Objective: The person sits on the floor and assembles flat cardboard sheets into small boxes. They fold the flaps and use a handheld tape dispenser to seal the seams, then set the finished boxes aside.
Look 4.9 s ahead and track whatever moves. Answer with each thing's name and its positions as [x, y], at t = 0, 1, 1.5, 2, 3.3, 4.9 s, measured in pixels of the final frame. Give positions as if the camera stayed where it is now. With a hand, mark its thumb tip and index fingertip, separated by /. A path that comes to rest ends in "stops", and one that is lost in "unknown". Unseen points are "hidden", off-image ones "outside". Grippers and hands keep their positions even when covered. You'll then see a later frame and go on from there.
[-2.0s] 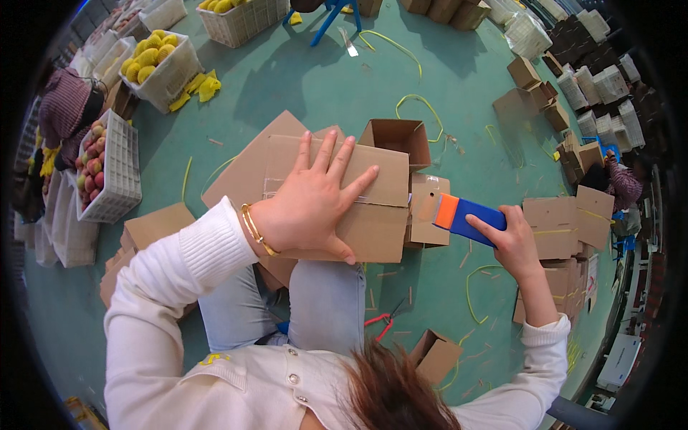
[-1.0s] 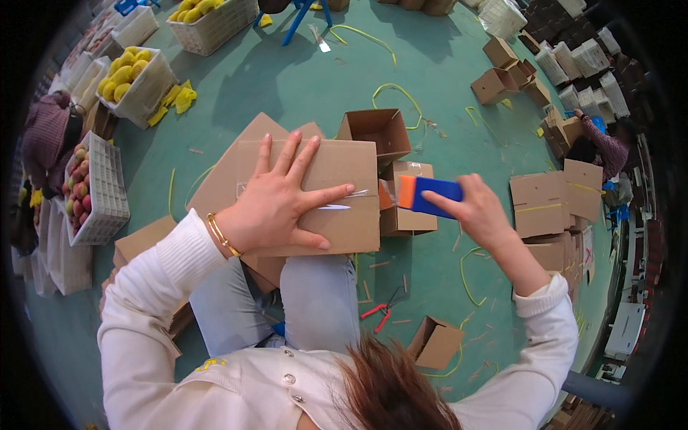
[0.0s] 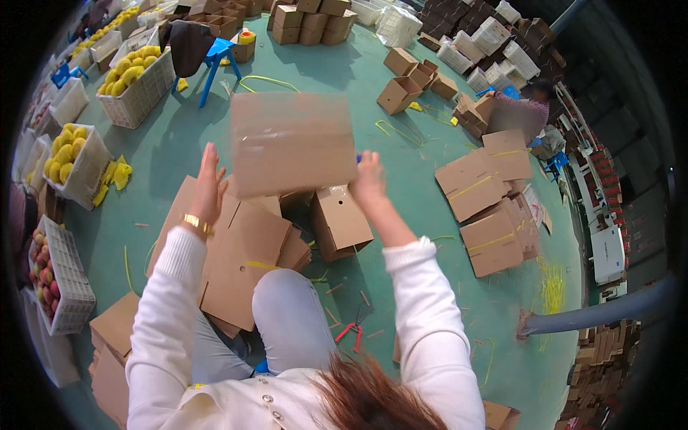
blue and orange tape dispenser: [359, 159] [272, 206] [257, 204] [203, 234] [250, 206] [225, 192]
brown cardboard box: [294, 144] [430, 244] stops
brown cardboard box: [231, 249] [214, 253] [172, 269] [191, 274] [234, 244] [232, 275]
left hand: [206, 159]/[206, 152] [173, 273]/[158, 277] [110, 270]/[98, 258] [163, 229]/[138, 195] [210, 191]/[202, 176] [240, 291]/[240, 276]
right hand: [350, 178]/[350, 164] [278, 225]/[289, 201] [259, 231]/[251, 221] [196, 281]/[205, 257] [228, 219]/[231, 209] [222, 236]/[241, 221]

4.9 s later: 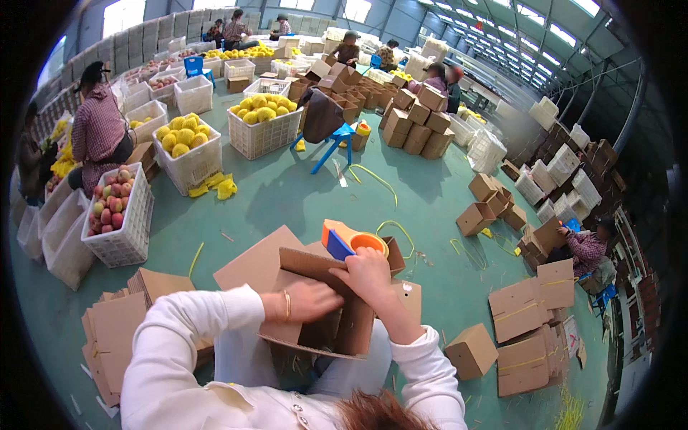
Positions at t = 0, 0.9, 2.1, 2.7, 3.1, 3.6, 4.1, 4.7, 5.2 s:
blue and orange tape dispenser: [350, 243] [354, 250] [408, 291] [391, 248] [381, 229] [363, 226] [375, 233] [384, 238] [392, 240]
brown cardboard box: [320, 303] [317, 320] [319, 315] [319, 288] stops
left hand: [329, 313]/[334, 303] [331, 348]/[323, 341] [316, 313]/[312, 279] [317, 282]/[303, 250] [313, 287]/[305, 258] [316, 286]/[305, 257] [305, 285]/[302, 259] [322, 287]/[314, 249] [324, 289]/[318, 248]
right hand: [334, 271]/[352, 267] [344, 290]/[356, 285] [382, 305]/[394, 289] [363, 265]/[377, 251] [371, 246]/[372, 239] [359, 247]/[361, 244] [359, 257]/[364, 252] [364, 258]/[367, 255] [406, 261]/[400, 259]

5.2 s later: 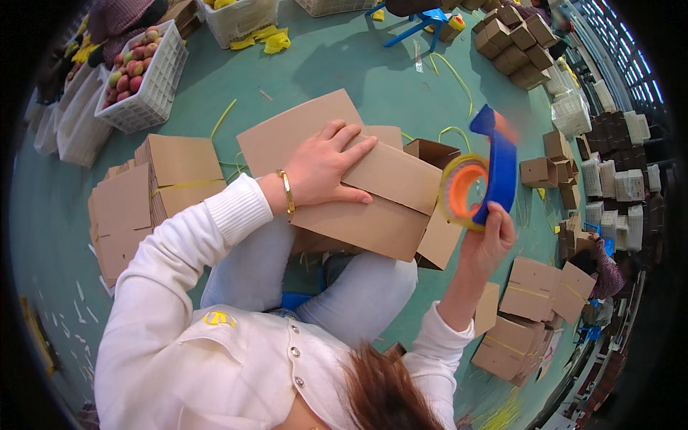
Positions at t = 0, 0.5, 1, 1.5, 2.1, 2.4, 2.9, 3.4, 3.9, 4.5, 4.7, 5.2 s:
blue and orange tape dispenser: [483, 174] [457, 198] [422, 200] [423, 194] [416, 188] [396, 184] [379, 178] [386, 176] [392, 180] [401, 179] [411, 185] [415, 189]
brown cardboard box: [365, 199] [366, 198] [358, 198] [351, 201] [351, 201] [351, 201] [351, 201] [339, 202] [302, 198] [325, 189] [332, 191] [334, 191]
left hand: [366, 199]/[376, 141] [365, 199]/[387, 164] [365, 199]/[387, 164] [329, 127]/[336, 120] [361, 151]/[363, 157] [327, 143]/[333, 148] [313, 151]/[317, 158] [343, 161]/[342, 165] [319, 186]/[341, 170] [350, 149]/[369, 118] [352, 181]/[375, 128] [364, 161]/[379, 129]
right hand: [488, 211]/[481, 204] [484, 219]/[477, 186] [421, 212]/[445, 190] [431, 203]/[437, 187] [428, 208]/[429, 178] [423, 209]/[405, 178] [419, 195]/[379, 163] [426, 192]/[383, 162] [431, 197]/[392, 165] [435, 199]/[403, 164] [442, 204]/[417, 170] [442, 204]/[422, 173]

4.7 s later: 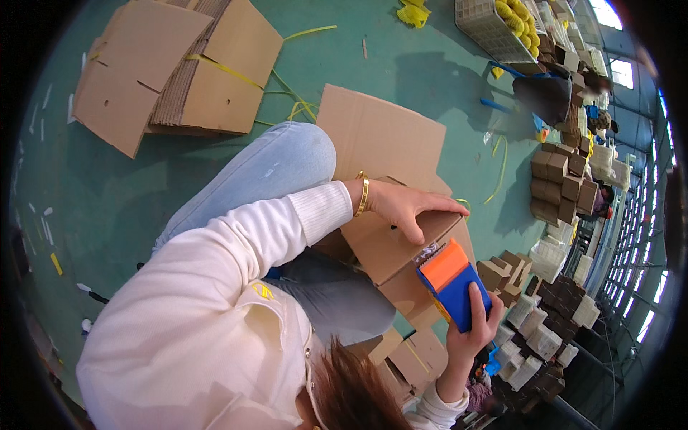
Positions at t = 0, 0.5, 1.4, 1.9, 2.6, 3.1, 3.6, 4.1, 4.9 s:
blue and orange tape dispenser: [453, 283] [453, 287] [453, 306] [433, 307] [442, 322] [440, 312] [425, 281] [429, 259] [434, 224]
brown cardboard box: [406, 249] [401, 245] [482, 302] [483, 340] [505, 360] [490, 344] [449, 323] [460, 320] [570, 260]
brown cardboard box: [380, 138] [380, 138] [380, 138] [380, 138] [380, 138] [380, 138] [380, 138] [380, 138] [357, 166]
left hand: [420, 245]/[465, 216] [442, 240]/[467, 219] [452, 239]/[455, 225] [452, 253]/[449, 240] [462, 281]/[447, 267] [449, 286]/[452, 262] [436, 278]/[446, 255] [405, 228]/[399, 209] [305, 156]/[295, 145]
right hand: [458, 309]/[471, 285] [457, 309]/[472, 289] [465, 329]/[468, 310] [437, 327]/[447, 311] [447, 337]/[451, 327] [446, 327]/[447, 311] [398, 261]/[404, 249] [429, 287]/[428, 285] [418, 235]/[453, 238]

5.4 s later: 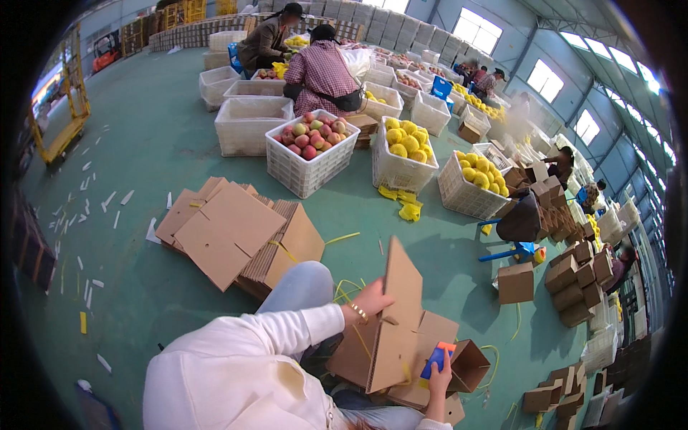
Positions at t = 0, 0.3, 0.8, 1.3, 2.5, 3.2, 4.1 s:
blue and orange tape dispenser: [437, 361] [451, 332] [457, 364] [513, 389] [482, 334] [478, 329] [471, 334]
brown cardboard box: [394, 315] [404, 338] [416, 367] [441, 356] [403, 359] [408, 354] [413, 350]
left hand: [395, 296]/[395, 277] [421, 316]/[432, 277] [454, 349]/[454, 321] [422, 290]/[439, 292] [417, 368]/[419, 363] [397, 394]/[398, 382] [407, 363]/[437, 342]
right hand: [433, 362]/[447, 348] [423, 347]/[429, 337] [428, 370]/[436, 361] [484, 399]/[487, 397] [454, 338]/[467, 352] [449, 343]/[459, 356] [453, 354]/[448, 346]

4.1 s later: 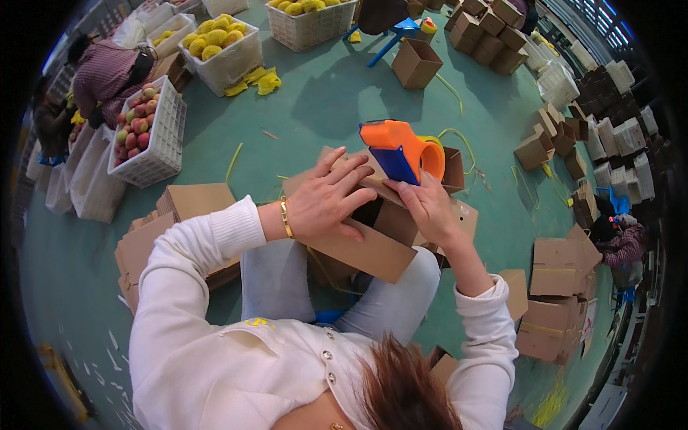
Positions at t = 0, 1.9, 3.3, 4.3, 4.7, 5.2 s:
blue and orange tape dispenser: [402, 153] [453, 153] [441, 209] [415, 203] [404, 203] [389, 204]
brown cardboard box: [355, 218] [359, 203] [364, 216] [354, 220] stops
left hand: [361, 235]/[370, 192] [364, 204]/[371, 169] [363, 211]/[375, 189] [385, 177]/[389, 184] [356, 175]/[360, 180] [307, 148]/[311, 156]
right hand: [400, 190]/[389, 182] [419, 165]/[415, 165] [436, 233]/[459, 185] [414, 224]/[421, 193] [414, 226]/[404, 193] [416, 229]/[384, 191]

